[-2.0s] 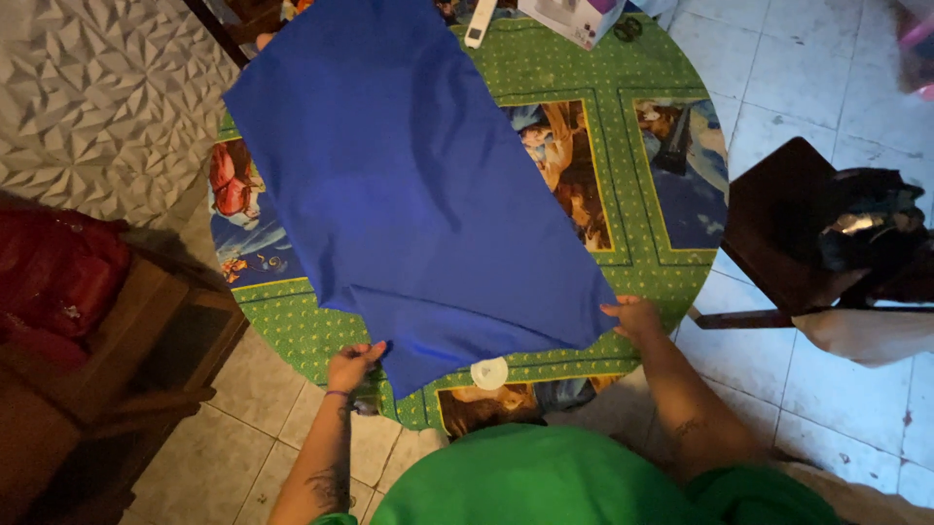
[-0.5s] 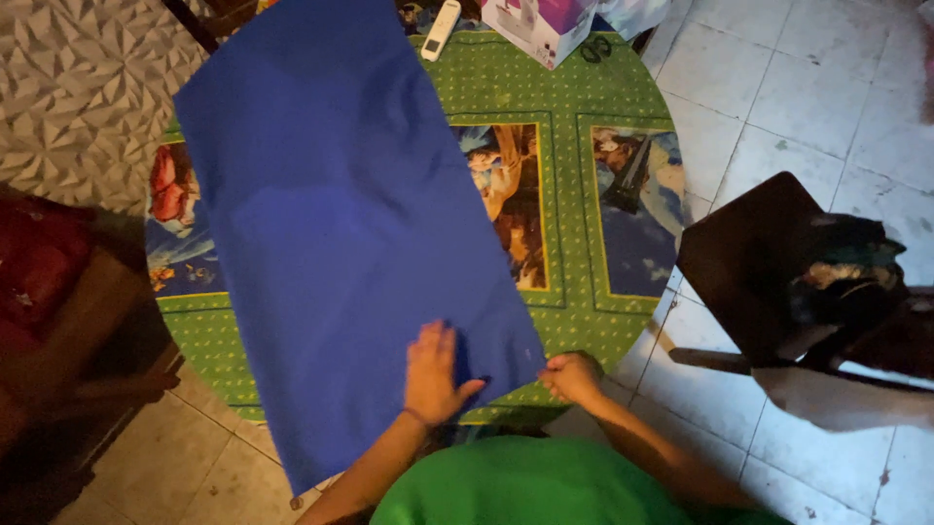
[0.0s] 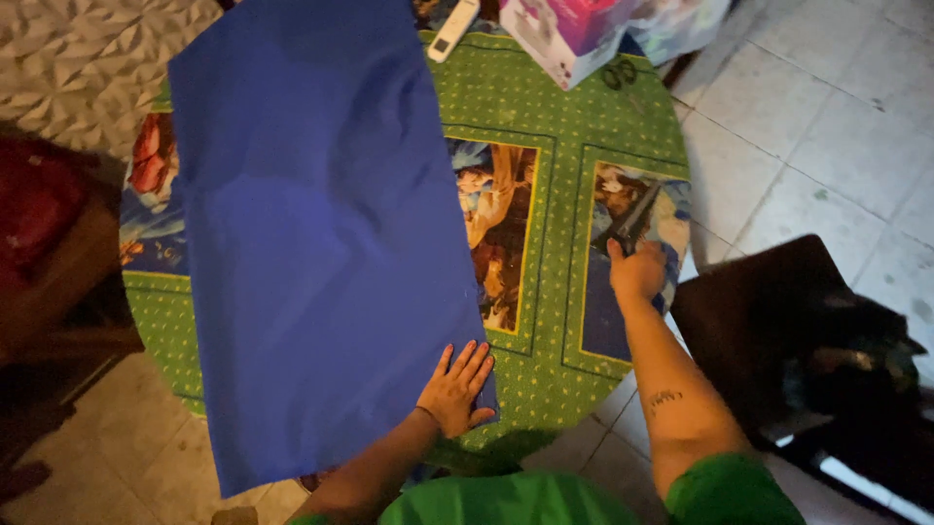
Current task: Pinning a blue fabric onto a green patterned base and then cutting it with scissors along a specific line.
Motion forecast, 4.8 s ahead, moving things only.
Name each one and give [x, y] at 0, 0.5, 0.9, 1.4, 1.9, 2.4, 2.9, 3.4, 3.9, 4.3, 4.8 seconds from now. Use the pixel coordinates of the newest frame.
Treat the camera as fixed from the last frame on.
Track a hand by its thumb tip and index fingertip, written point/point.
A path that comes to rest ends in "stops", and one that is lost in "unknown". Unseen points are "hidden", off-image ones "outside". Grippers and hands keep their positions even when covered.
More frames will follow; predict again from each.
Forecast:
silver metal scissors: [632, 223] [577, 252] [502, 332] [481, 321] [471, 340] [479, 335] [474, 314] [497, 328] [524, 338] [540, 364] [540, 461]
black and clear plastic scissors sleeve: [632, 223] [577, 252] [502, 329] [479, 320] [470, 339] [478, 334] [473, 316] [485, 321] [363, 304] [326, 350] [344, 362]
left hand: [494, 415]/[492, 357] [518, 351]/[499, 318] [509, 285]/[515, 288] [458, 262]/[462, 279] [463, 279]/[465, 291] [413, 247]/[423, 266] [409, 282]/[447, 284] [476, 310]/[484, 324] [314, 251]/[332, 267] [339, 344]/[296, 342] [483, 422]/[488, 402]
right hand: [611, 244]/[647, 246] [580, 269]/[588, 271] [512, 369]/[509, 362] [512, 344]/[512, 329] [494, 351]/[495, 335] [504, 345]/[507, 316] [531, 303]/[510, 310] [535, 320]/[507, 317] [556, 340]/[541, 341] [549, 408]/[543, 375] [524, 487]/[524, 467]

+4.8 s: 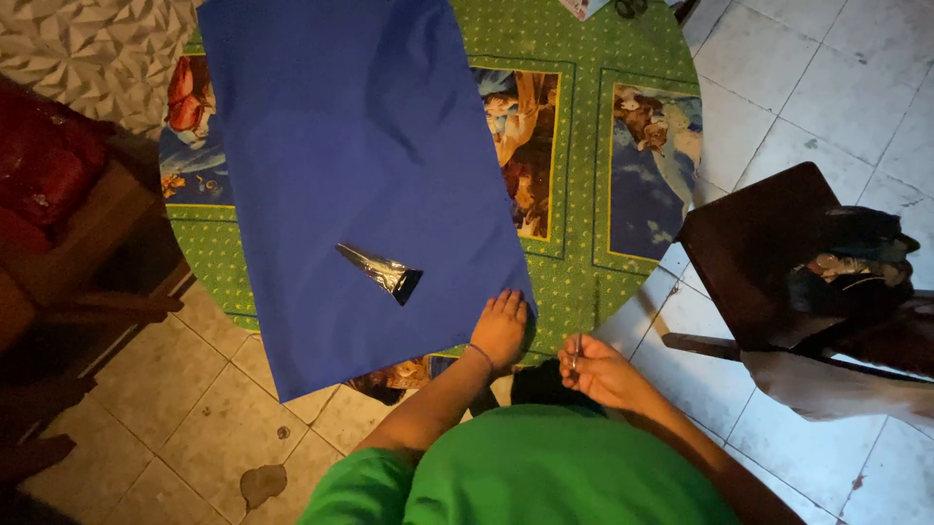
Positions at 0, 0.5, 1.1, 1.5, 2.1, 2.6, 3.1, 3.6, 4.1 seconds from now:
silver metal scissors: [578, 347] [613, 334] [575, 351] [568, 366] [552, 352] [546, 336] [545, 335] [545, 338] [543, 327]
left hand: [521, 320]/[525, 303] [465, 289]/[463, 291] [503, 311]/[502, 302] [520, 317]/[527, 308] stops
right hand: [566, 364]/[565, 348] [596, 365]/[595, 352] [570, 383]/[556, 377] [562, 411]/[551, 393] [543, 382]/[547, 383] [537, 359]/[542, 364] [537, 361]/[543, 368] [534, 367]/[547, 372] [532, 351]/[541, 364]

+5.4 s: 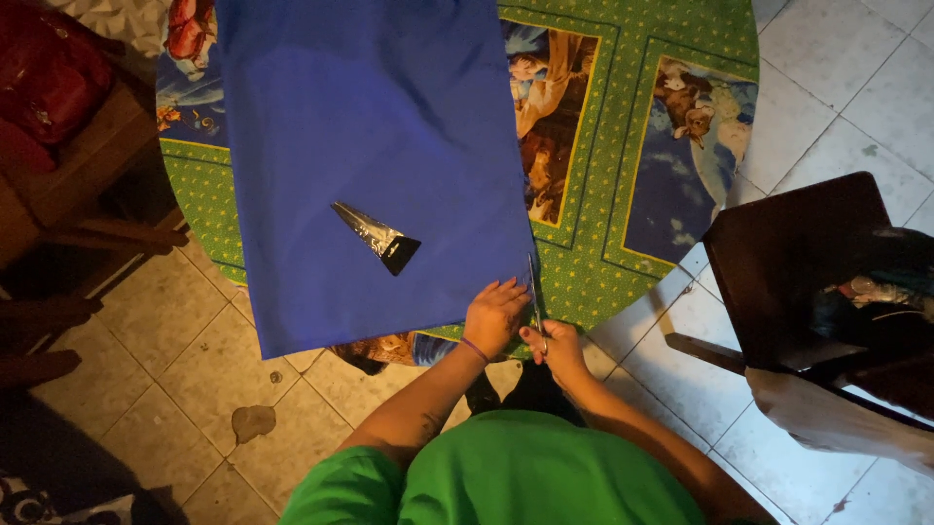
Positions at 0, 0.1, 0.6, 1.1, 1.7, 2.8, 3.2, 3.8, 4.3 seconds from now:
silver metal scissors: [537, 303] [536, 302] [536, 289] [537, 290] [537, 284] [533, 267] [533, 268] [534, 267] [529, 247]
right hand: [519, 326]/[530, 342] [520, 322]/[530, 340] [519, 309]/[530, 330] [517, 315]/[531, 331] [524, 301]/[530, 322] [518, 284]/[527, 304] [517, 287]/[526, 302] [518, 286]/[529, 304] [515, 268]/[523, 281]

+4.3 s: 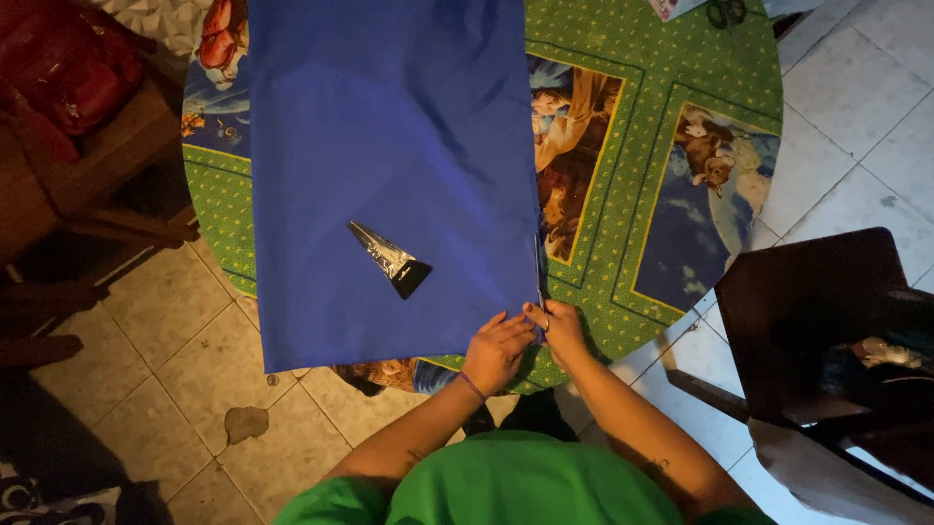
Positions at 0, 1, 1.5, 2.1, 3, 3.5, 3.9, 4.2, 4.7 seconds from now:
silver metal scissors: [540, 283] [540, 281] [537, 259] [535, 262] [534, 235] [536, 244] [533, 224] stops
right hand: [524, 302]/[531, 315] [521, 301]/[531, 317] [514, 271]/[524, 289] [511, 283]/[521, 293] [512, 252]/[522, 267] [516, 267]/[527, 276] [516, 244]/[521, 256] [514, 238]/[520, 250] [511, 246]/[516, 250]

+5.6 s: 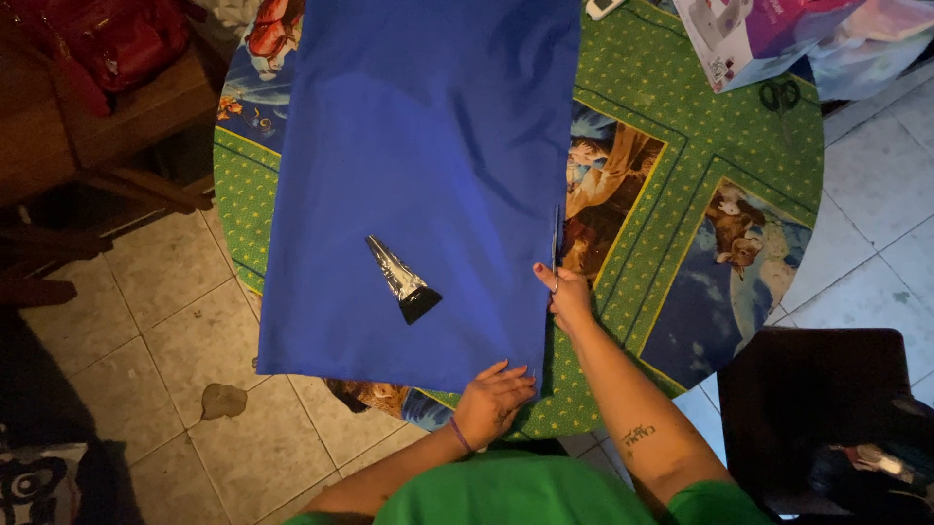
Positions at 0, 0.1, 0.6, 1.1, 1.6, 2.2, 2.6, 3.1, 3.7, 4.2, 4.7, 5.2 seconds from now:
silver metal scissors: [556, 251] [557, 251] [554, 254] [556, 239] [556, 230] [554, 235] [558, 220] [558, 205] [556, 211] [557, 193] stops
right hand: [535, 264]/[543, 282] [535, 263]/[542, 281] [530, 271]/[536, 283] [535, 253]/[537, 265] [535, 242]/[542, 260] [531, 251]/[534, 258] [538, 234]/[541, 246] [538, 218]/[544, 236] [532, 225]/[539, 240] [537, 204]/[559, 228] [534, 204]/[548, 227] [535, 202]/[544, 222]

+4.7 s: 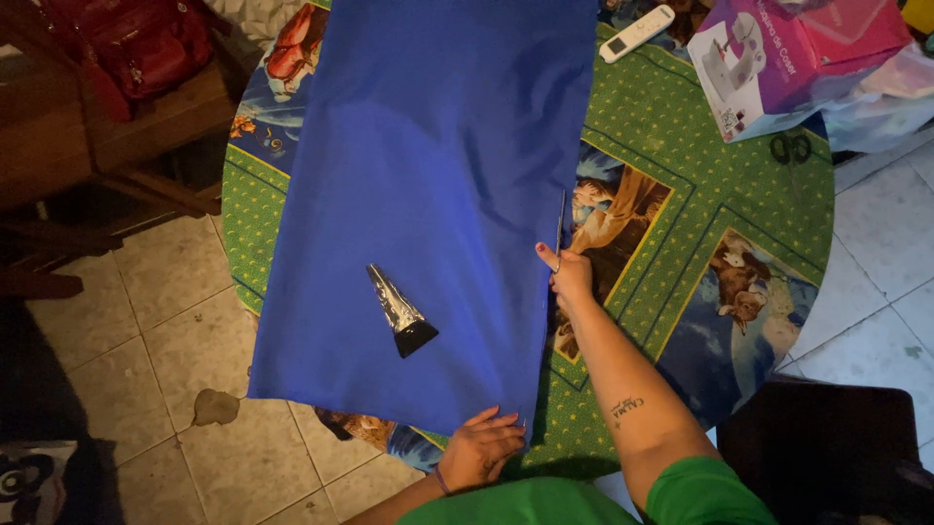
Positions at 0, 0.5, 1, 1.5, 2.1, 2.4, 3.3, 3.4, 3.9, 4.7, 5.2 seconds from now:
silver metal scissors: [559, 233] [562, 232] [564, 214] [564, 213] [565, 208] [566, 194] [562, 191] [563, 190] [565, 172] [564, 174] [569, 159]
right hand: [537, 243]/[550, 266] [539, 241]/[546, 260] [542, 221]/[551, 241] [540, 221]/[551, 242] [543, 216]/[549, 231] [545, 203]/[550, 220] [538, 200]/[563, 224] [538, 199]/[559, 222] [543, 179]/[551, 201] [540, 186]/[565, 209] [548, 167]/[556, 193]

